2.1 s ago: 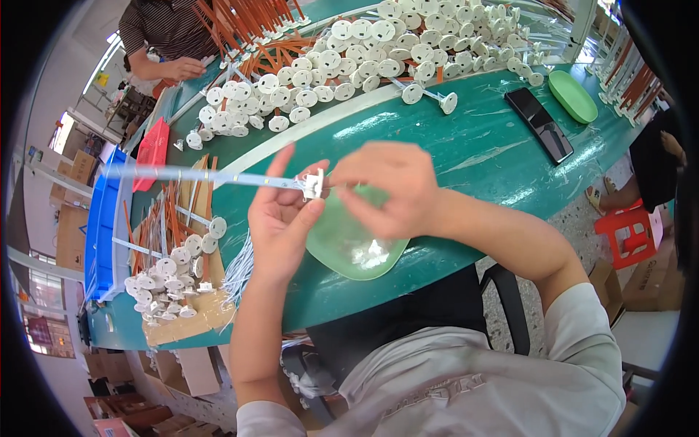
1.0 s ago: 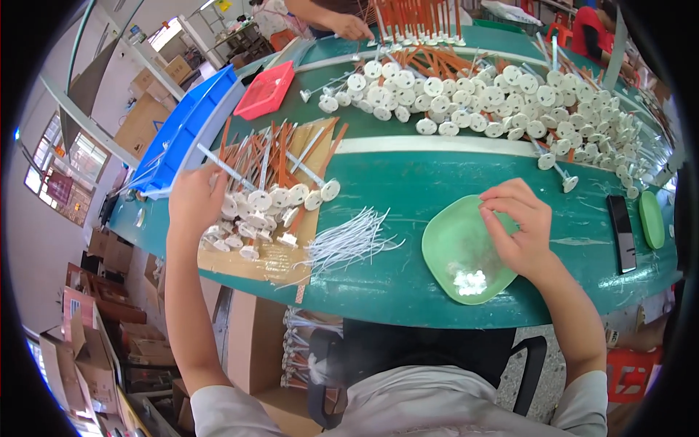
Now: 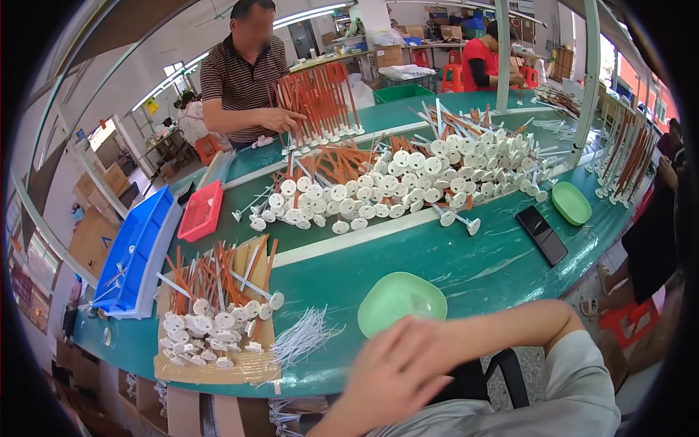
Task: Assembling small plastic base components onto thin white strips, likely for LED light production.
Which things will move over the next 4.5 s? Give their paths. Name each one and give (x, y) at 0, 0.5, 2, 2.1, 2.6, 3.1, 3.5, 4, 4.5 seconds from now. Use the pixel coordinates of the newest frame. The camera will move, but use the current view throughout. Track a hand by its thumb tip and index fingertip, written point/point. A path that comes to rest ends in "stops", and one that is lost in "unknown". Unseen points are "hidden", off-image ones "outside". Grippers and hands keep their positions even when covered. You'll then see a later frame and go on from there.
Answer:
LED strip with round white base: hidden hidden hidden hidden hidden hidden hidden (391, 268) (364, 339)
left hand: (431, 374)/(433, 339) outside/(498, 420) (326, 371)/(325, 378) (329, 371)/(327, 374) (459, 372)/(444, 314) (338, 368)/(323, 347) (339, 362)/(330, 356) (367, 376)/(367, 364) (405, 389)/(417, 361)
right hand: (402, 368)/(396, 360) (415, 412)/(403, 399) (418, 208)/(417, 201) (422, 240)/(423, 234) (414, 377)/(399, 372) (402, 242)/(391, 222) (391, 184)/(392, 175) (410, 321)/(410, 312) (423, 381)/(433, 368)

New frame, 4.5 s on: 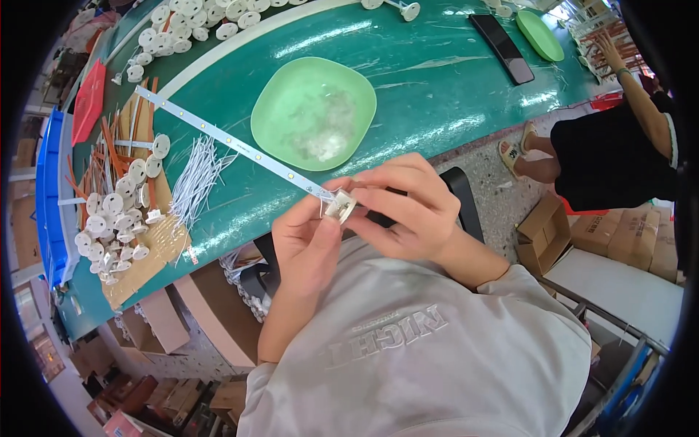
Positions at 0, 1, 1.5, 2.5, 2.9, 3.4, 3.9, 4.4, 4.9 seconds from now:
LED strip with round white base: (253, 154) (264, 139) (308, 100) (440, 79) (439, 77) (435, 104) (432, 94) (458, 191) (440, 218)
left hand: (327, 222)/(340, 178) (324, 233)/(325, 180) (337, 187)/(330, 139) (438, 116)/(425, 82) (438, 118)/(424, 89) (449, 123)/(433, 96) (435, 113)/(419, 84) (449, 254)/(450, 213) (432, 290)/(434, 246)
right hand: (352, 208)/(362, 187) (338, 212)/(334, 206) (367, 175)/(361, 161) (503, 88)/(498, 75) (433, 93)/(431, 78) (440, 87)/(436, 77) (441, 87)/(439, 76) (455, 203)/(451, 186) (439, 238)/(415, 223)

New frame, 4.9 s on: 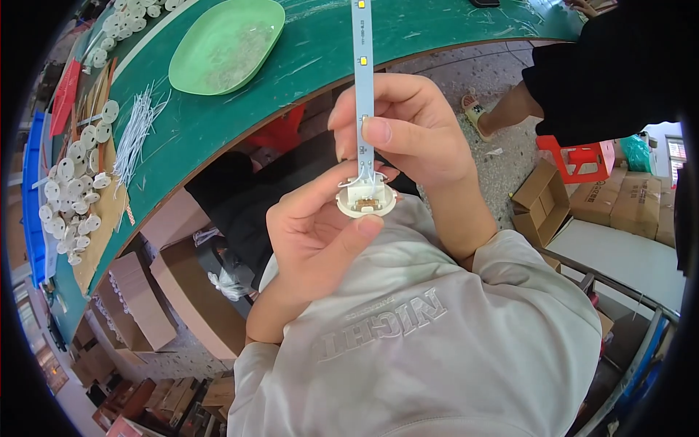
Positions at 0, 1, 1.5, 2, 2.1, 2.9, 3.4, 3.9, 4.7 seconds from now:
LED strip with round white base: (365, 104) (327, 61) (444, 50) (434, 24) (423, 29) (459, 50) (571, 29) (191, 52) hidden
left hand: (378, 223)/(372, 156) (335, 200)/(343, 191) (384, 159)/(362, 96) (364, 181)/(360, 170) (394, 186)/(385, 151) (344, 189)/(343, 185) (150, 222)/(160, 215) (273, 253)/(263, 186) outside
right hand: (361, 124)/(329, 115) (345, 174)/(333, 162) (448, 119)/(431, 125) (453, 62)/(451, 63) (441, 57)/(439, 57) (486, 91)/(489, 109) (558, 136)/(556, 145) (259, 197)/(245, 183) (245, 60)/(229, 61)

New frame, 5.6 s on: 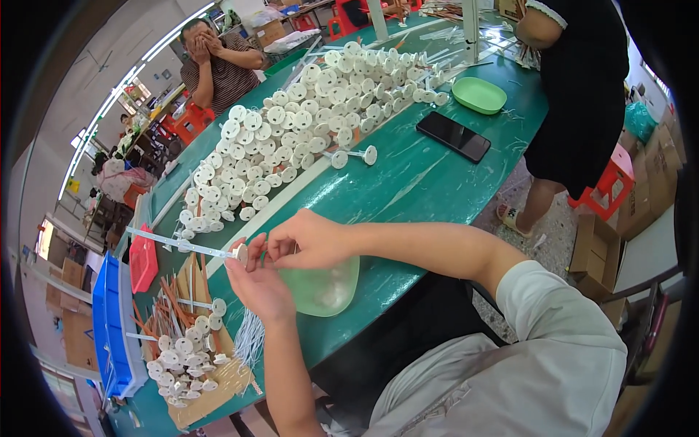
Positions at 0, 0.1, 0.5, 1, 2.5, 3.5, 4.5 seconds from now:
LED strip with round white base: (191, 247) (196, 250) (185, 262) (184, 262) (201, 259) (214, 253) (222, 242)
left hand: (224, 261)/(241, 238) (221, 264)/(237, 238) (215, 267)/(227, 240) (209, 265)/(226, 240) (197, 272)/(220, 241) (213, 263)/(238, 229) (221, 260)/(247, 227)
right hand: (285, 267)/(283, 261) (282, 260)/(281, 255) (281, 268)/(280, 261) (272, 252)/(277, 250) (275, 275)/(272, 269) (275, 251)/(271, 248) (267, 244)/(262, 234)

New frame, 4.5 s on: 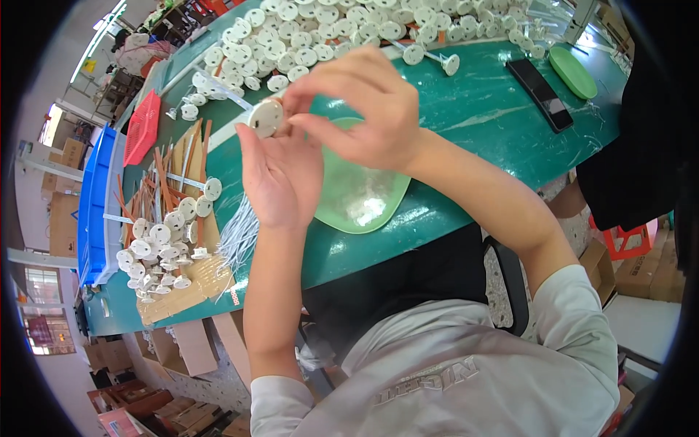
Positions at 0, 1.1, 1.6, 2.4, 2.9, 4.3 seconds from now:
LED strip with round white base: (238, 101) (73, 199) hidden hidden hidden hidden
LED strip with round white base: hidden hidden hidden outside (346, 21) (259, 50)
left hand: (230, 126)/(282, 86) (94, 215)/(111, 217) (132, 154)/(134, 169) (281, 108)/(285, 119) (298, 113)/(308, 117) (298, 117)/(308, 95)
right hand: (305, 115)/(303, 97) (357, 69)/(364, 70) (354, 74)/(364, 76) outside (339, 54)/(362, 39) (331, 121)/(323, 105)

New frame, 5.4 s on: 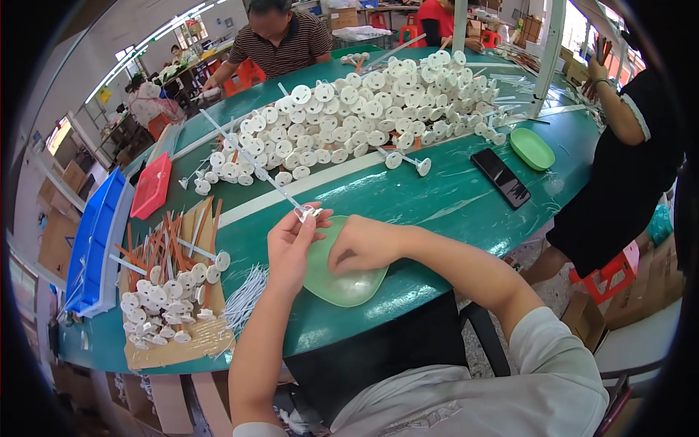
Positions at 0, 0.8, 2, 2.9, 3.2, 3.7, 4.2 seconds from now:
LED strip with round white base: (265, 175) (261, 175) (265, 201) (266, 218) (264, 210) (145, 176) hidden
left hand: (312, 215)/(320, 204) (300, 210)/(313, 198) (309, 235)/(309, 199) (318, 230)/(309, 219) (308, 224)/(302, 214) (188, 224)/(181, 215) (132, 267)/(119, 266)
right hand: (347, 275)/(340, 272) (329, 221)/(327, 219) (335, 229)/(328, 224) (335, 220)/(332, 218) (329, 219)/(327, 215) (337, 212)/(339, 209) (329, 239)/(333, 235)

